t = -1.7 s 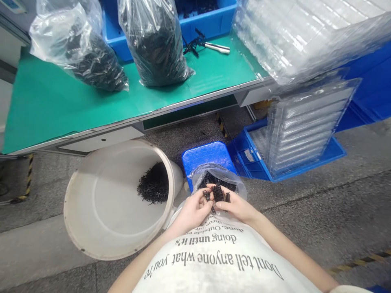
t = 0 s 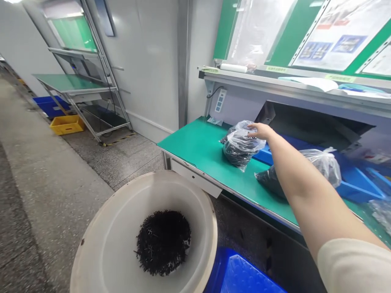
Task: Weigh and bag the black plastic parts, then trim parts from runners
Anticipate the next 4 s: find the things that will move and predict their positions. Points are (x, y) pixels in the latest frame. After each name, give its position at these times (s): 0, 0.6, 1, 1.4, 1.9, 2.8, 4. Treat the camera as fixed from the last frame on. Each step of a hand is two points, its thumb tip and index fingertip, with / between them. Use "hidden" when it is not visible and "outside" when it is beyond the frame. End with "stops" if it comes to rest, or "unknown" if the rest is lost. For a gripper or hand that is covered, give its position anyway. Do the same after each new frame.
left hand: (213, 265)/(212, 269) outside outside outside outside outside outside
right hand: (248, 134)/(246, 126) outside outside outside outside outside outside

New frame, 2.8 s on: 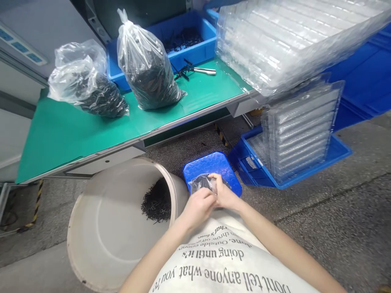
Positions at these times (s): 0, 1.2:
left hand: (216, 201)/(216, 204) (207, 196)/(210, 185)
right hand: (207, 204)/(208, 178) (212, 199)/(212, 200)

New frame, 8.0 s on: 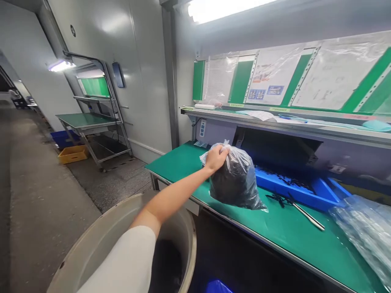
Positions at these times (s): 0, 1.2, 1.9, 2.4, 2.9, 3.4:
clear bag of black parts: hidden (236, 197) (195, 165) (187, 158) stops
knotted clear bag of black parts: (235, 179) (179, 160) (173, 159) (167, 152) stops
blue plastic stool: (217, 287) hidden hidden outside outside outside
left hand: (226, 150)/(224, 155) (171, 165)/(175, 156) (156, 166)/(161, 157) (164, 254)/(171, 245) outside outside

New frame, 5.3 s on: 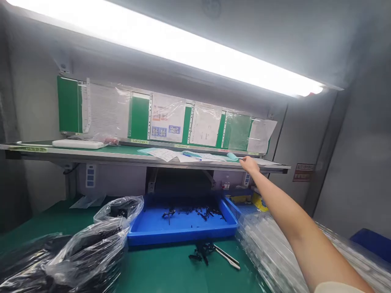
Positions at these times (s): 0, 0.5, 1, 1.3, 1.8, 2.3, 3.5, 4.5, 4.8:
label sheet with light blue backing: (205, 156) (208, 158) (210, 155) (220, 156) (223, 156) (217, 155) (218, 152) (220, 153) (231, 162)
right hand: (240, 160)/(240, 160) (217, 165)/(215, 156) (227, 155)/(224, 154) (233, 151)/(229, 148) (240, 157)/(233, 154) (227, 158)/(224, 153) (222, 155)/(220, 157) unknown

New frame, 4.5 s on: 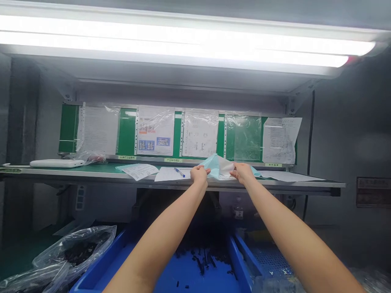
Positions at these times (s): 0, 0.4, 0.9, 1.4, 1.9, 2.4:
label sheet with light blue backing: (214, 166) (231, 178) (224, 175) (217, 172) (156, 184) hidden
small white label: hidden (230, 158) (265, 160) (272, 179) (146, 278) hidden

